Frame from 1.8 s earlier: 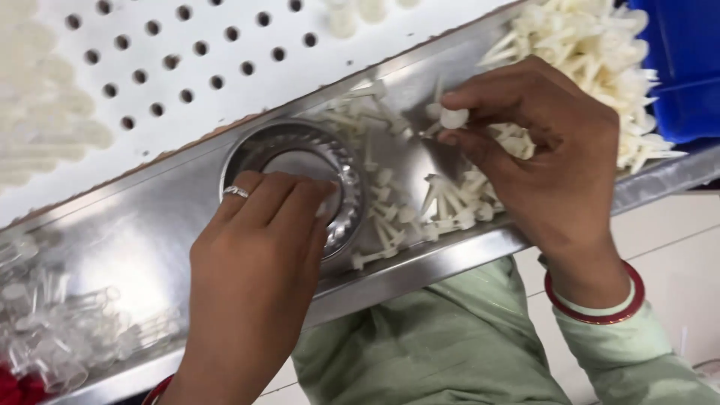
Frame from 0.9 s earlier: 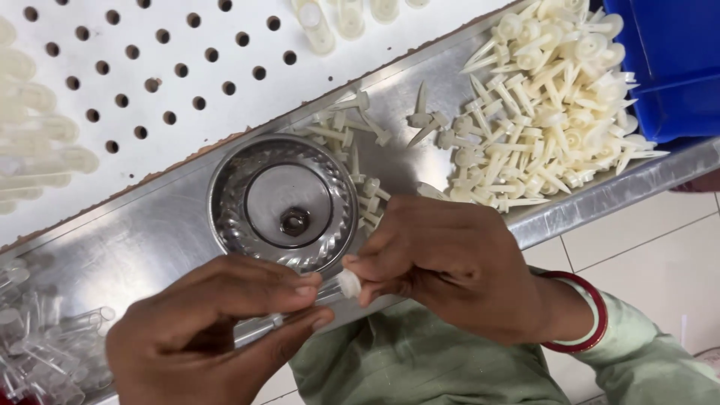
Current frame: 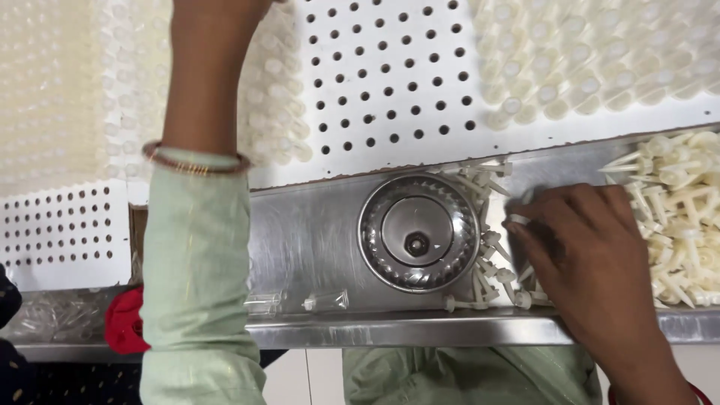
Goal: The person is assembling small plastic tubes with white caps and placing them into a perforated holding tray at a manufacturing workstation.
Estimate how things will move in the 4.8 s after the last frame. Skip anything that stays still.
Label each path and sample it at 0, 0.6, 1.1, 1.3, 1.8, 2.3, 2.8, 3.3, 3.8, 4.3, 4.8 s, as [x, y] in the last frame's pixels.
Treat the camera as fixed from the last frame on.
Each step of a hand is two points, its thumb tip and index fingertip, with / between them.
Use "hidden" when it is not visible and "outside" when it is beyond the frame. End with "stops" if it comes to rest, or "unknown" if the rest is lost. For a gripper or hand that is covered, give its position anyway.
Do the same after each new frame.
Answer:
clear plastic tube: [326, 301] [311, 284] [393, 257] [431, 244] [440, 289] [440, 300] [441, 228] hidden hidden hidden hidden
white pointed cap: [518, 219] [514, 213] [548, 220] [540, 239] [510, 298] [506, 302] [496, 222] hidden hidden hidden hidden
clear plastic tube: hidden hidden hidden hidden hidden hidden hidden hidden hidden [216, 268] [460, 248]
white pointed cap: hidden hidden hidden hidden hidden hidden hidden hidden [577, 214] [583, 202] [589, 242]
right hand: [523, 232]/[526, 211] [511, 227]/[527, 224] [532, 225]/[560, 222] [543, 251]/[558, 239] [517, 298]/[525, 290] [512, 316]/[519, 292] [526, 257]/[528, 229] [539, 244]/[531, 217] [550, 223]/[556, 218] [559, 222]/[550, 234] [565, 236]/[590, 219]

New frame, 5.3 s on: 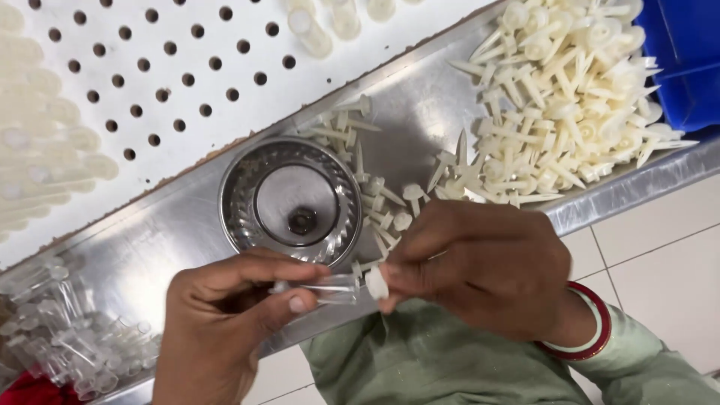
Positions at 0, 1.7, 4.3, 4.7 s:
left hand: [305, 295]/[304, 268] outside unknown
right hand: [392, 276]/[389, 267] [449, 179]/[446, 152] [385, 233]/[381, 210] [412, 196]/[416, 174]

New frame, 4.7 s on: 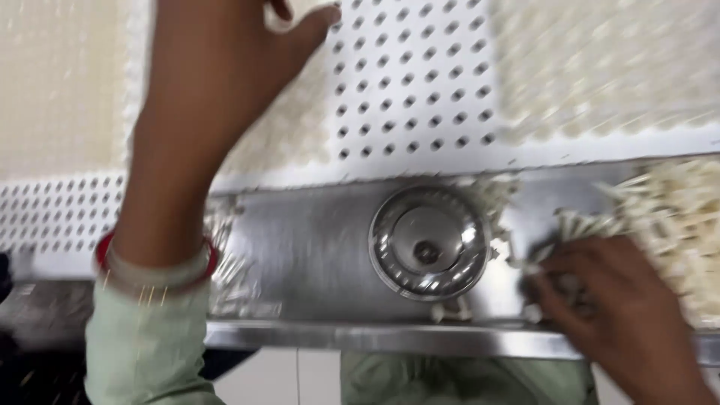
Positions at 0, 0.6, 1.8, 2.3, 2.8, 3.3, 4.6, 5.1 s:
clear plastic tube: hidden [225, 273] [433, 284] [452, 243] hidden hidden hidden hidden
white pointed cap: [531, 268] [539, 263] [522, 322] [508, 219] hidden hidden hidden hidden
clear plastic tube: hidden hidden hidden hidden hidden hidden [459, 280] [462, 311]
white pointed cap: hidden hidden hidden hidden hidden [587, 217] [583, 284] [516, 322]
left hand: [327, 22]/outside [236, 273]/[225, 264] [435, 284]/[438, 265] [472, 215]/[474, 197] unknown
right hand: [539, 286]/[554, 271] [528, 271]/[539, 255] [532, 332]/[545, 314] [535, 290]/[541, 254] [540, 264]/[538, 237] [582, 238]/[589, 226] [567, 295]/[600, 288] [536, 335]/[535, 316]

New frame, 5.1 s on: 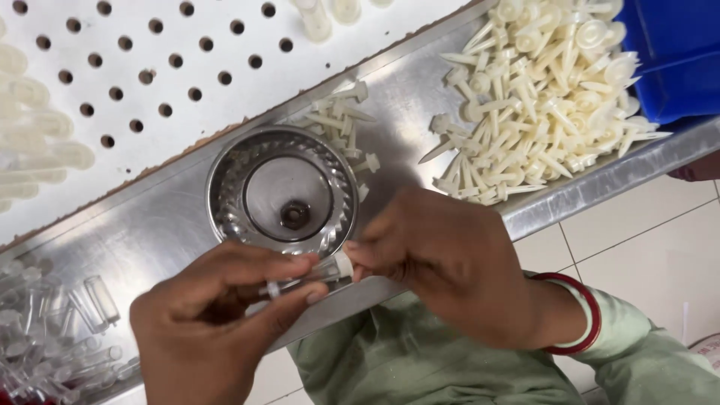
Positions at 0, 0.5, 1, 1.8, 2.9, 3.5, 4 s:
white pointed cap: hidden hidden [408, 126] [381, 165] [141, 54] hidden hidden
white pointed cap: hidden hidden hidden hidden hidden [476, 89] [386, 159]
right hand: [372, 265]/[354, 251] [392, 168]/[382, 71] [399, 153]/[398, 124] [372, 184]/[378, 153] [420, 156]/[414, 98] [464, 104]/[459, 78] [410, 169]/[390, 151]

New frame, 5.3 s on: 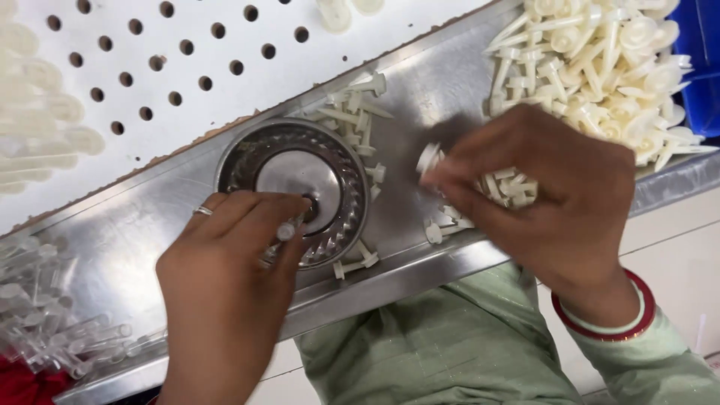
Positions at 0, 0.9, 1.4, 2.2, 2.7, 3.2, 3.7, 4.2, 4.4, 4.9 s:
clear plastic tube: hidden hidden hidden outside [241, 214] [291, 224] [354, 234] hidden hidden hidden
white pointed cap: hidden hidden [459, 117] [462, 126] [407, 164] [406, 210] [393, 224] hidden hidden hidden
white pointed cap: hidden hidden hidden hidden hidden hidden hidden [468, 112] [485, 98] hidden
right hand: [438, 162]/[452, 157] [436, 207]/[431, 149] [464, 135]/[459, 99] [464, 146]/[465, 134] [415, 165]/[431, 154] [419, 223]/[426, 207] [430, 220]/[421, 206] [489, 124]/[488, 92] [498, 113]/[498, 80] [485, 123]/[467, 112]

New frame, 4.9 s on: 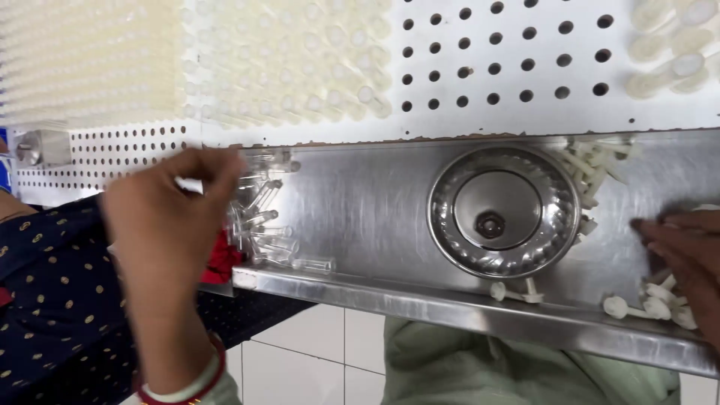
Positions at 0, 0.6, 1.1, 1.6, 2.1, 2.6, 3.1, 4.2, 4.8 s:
clear plastic tube: hidden [262, 184] [516, 241] [496, 255] [559, 270] hidden hidden hidden hidden
white pointed cap: hidden hidden [655, 258] [590, 309] [593, 271] hidden hidden hidden hidden
clear plastic tube: hidden hidden hidden hidden hidden hidden hidden [369, 260] [548, 261]
white pointed cap: hidden hidden hidden hidden hidden [635, 258] [625, 241] [615, 251] [677, 268]
left hand: [239, 157]/[230, 152] [274, 185]/[270, 164] [508, 249]/[543, 219] [498, 260]/[510, 242] [547, 270]/[558, 246] unknown
right hand: [668, 249]/[650, 228] [600, 246]/[620, 224] [614, 252]/[650, 238] [607, 315]/[621, 296] [603, 295]/[606, 269] [630, 277]/[641, 250] [621, 249]/[619, 224] [608, 251]/[630, 246] [660, 265]/[693, 273]

